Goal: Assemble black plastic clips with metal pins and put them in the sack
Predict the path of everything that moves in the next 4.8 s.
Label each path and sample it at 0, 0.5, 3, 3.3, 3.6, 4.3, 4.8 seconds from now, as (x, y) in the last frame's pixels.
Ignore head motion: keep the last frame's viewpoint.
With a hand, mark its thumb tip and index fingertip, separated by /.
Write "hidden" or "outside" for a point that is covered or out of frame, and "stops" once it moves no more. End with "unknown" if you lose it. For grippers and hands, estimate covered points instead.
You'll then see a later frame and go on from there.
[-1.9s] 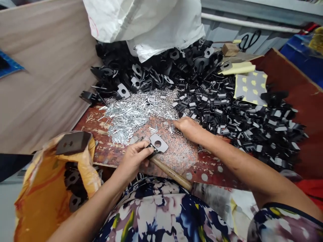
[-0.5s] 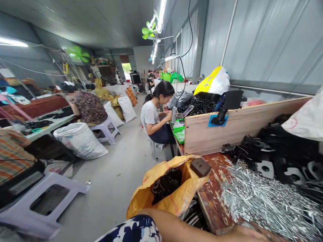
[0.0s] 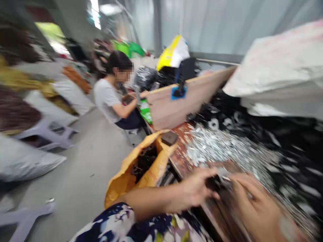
black plastic clip body with hole: hidden hidden (276, 141) (273, 153) (236, 180) (233, 185) (250, 191)
small black plastic clip lever: hidden hidden hidden hidden hidden (311, 190) (249, 195)
left hand: (220, 174)/(221, 177) (223, 175)/(220, 179) (183, 170)/(179, 169) (210, 181)/(204, 186) (240, 170)/(237, 175) (231, 186)/(224, 188) (254, 198)/(253, 206)

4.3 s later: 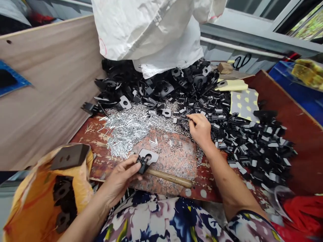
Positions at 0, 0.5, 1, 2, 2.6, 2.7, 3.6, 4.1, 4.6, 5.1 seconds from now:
black plastic clip body with hole: (147, 159) (156, 155) (147, 155) (140, 160) (140, 160) (139, 158) (140, 160) (138, 158) (138, 160) (136, 160)
small black plastic clip lever: (188, 119) (157, 160) (148, 160) (137, 164) (138, 165) (140, 164) (134, 167) (128, 166) (134, 170) (131, 170)
thin metal pin: hidden hidden hidden hidden hidden hidden hidden (153, 152) (141, 161) (134, 165)
left hand: (143, 164)/(143, 167) (157, 163)/(160, 167) (147, 162)/(149, 165) (137, 166)/(136, 169) (138, 167)/(138, 170) (141, 169)/(140, 172) (141, 166)/(132, 176) (124, 154)/(133, 161) (134, 157)/(140, 161) (130, 156)/(135, 158)
right hand: (190, 121)/(183, 117) (163, 156)/(152, 154) (156, 150)/(147, 150) (177, 137)/(174, 137) (173, 135)/(173, 137) (167, 146)/(167, 149) (168, 139)/(166, 144) (157, 150)/(156, 151) (146, 160)/(147, 164) (141, 164)/(134, 169)

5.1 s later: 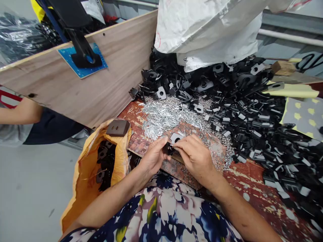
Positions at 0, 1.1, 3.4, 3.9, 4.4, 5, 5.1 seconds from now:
small hammer with wooden handle: (182, 161) (177, 159) (192, 164) stops
black plastic clip body with hole: (173, 143) (148, 165) hidden hidden hidden hidden hidden
black plastic clip body with hole: (197, 108) (197, 108) (192, 118) (175, 149) (174, 154) (187, 160) (195, 160)
small black plastic clip lever: (168, 149) (146, 157) hidden hidden hidden hidden hidden
left hand: (169, 138)/(170, 142) (147, 158)/(150, 152) (164, 145)/(165, 142) (177, 144)/(176, 149) (167, 147)/(170, 151) (185, 161)/(182, 163) (193, 163)/(190, 165)
right hand: (179, 147)/(172, 149) (172, 162)/(174, 155) (200, 124)/(192, 122) (189, 148)/(181, 146) unknown

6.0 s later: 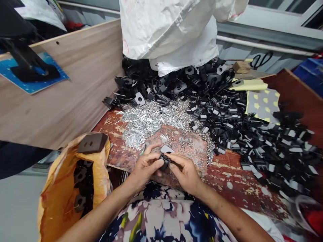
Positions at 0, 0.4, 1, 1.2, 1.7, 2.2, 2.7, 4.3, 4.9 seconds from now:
small hammer with wooden handle: (169, 171) (169, 171) (169, 171) (169, 171) (169, 171) (169, 171) hidden (158, 171) (156, 170)
black plastic clip body with hole: (165, 155) (159, 152) (167, 158) (165, 158) (161, 156) (158, 156) (150, 153) (130, 173) (127, 175)
small black plastic clip lever: (165, 160) (157, 157) (161, 167) (156, 161) (153, 162) (151, 161) (145, 163) (129, 172) hidden
thin metal pin: hidden hidden hidden hidden (195, 134) (184, 141) (150, 159) hidden hidden
left hand: (166, 161)/(167, 165) (157, 159)/(158, 162) (169, 168)/(161, 175) (163, 161)/(155, 171) (156, 156)/(154, 162) (151, 157)/(150, 162) (147, 152)/(148, 157) (126, 166)/(131, 175) (127, 167)/(129, 175)
right hand: (172, 161)/(162, 154) (179, 141)/(177, 144) (184, 150)/(182, 153) (193, 134)/(191, 138) (195, 132)/(195, 134) (184, 145)/(183, 138) (159, 158)/(149, 155) (169, 176)/(156, 165) (165, 173)/(156, 163)

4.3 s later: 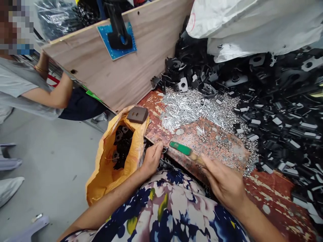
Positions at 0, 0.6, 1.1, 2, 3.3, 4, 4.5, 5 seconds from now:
small hammer with wooden handle: (199, 160) (194, 158) (217, 158) stops
black plastic clip body with hole: hidden hidden hidden (199, 131) (214, 145) (200, 145) (200, 146) (210, 149)
small black plastic clip lever: hidden hidden hidden hidden (211, 152) (196, 148) (196, 149) (206, 152)
right hand: (204, 168)/(197, 154) (197, 164)/(190, 151) (210, 130)/(208, 135) (213, 143)/(206, 142) (214, 158)/(209, 144) (244, 138)/(239, 137) (225, 148)/(222, 150) (226, 150)/(224, 150)

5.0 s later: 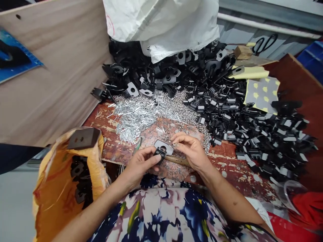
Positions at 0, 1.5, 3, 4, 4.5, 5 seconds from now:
small hammer with wooden handle: (169, 158) hidden (136, 176) (168, 152) (175, 154) (175, 154)
black plastic clip body with hole: (163, 149) (146, 145) (125, 166) hidden hidden hidden
black plastic clip body with hole: hidden hidden hidden hidden (168, 92) (160, 152)
small black plastic clip lever: (160, 154) (142, 155) (124, 166) hidden hidden hidden
left hand: (162, 155)/(159, 160) (141, 144)/(145, 149) (120, 161)/(123, 172) unknown
right hand: (176, 144)/(175, 145) (151, 149)/(146, 152) (158, 169)/(144, 158) (167, 143)/(164, 141) (169, 92)/(173, 90) (174, 145)/(167, 145)

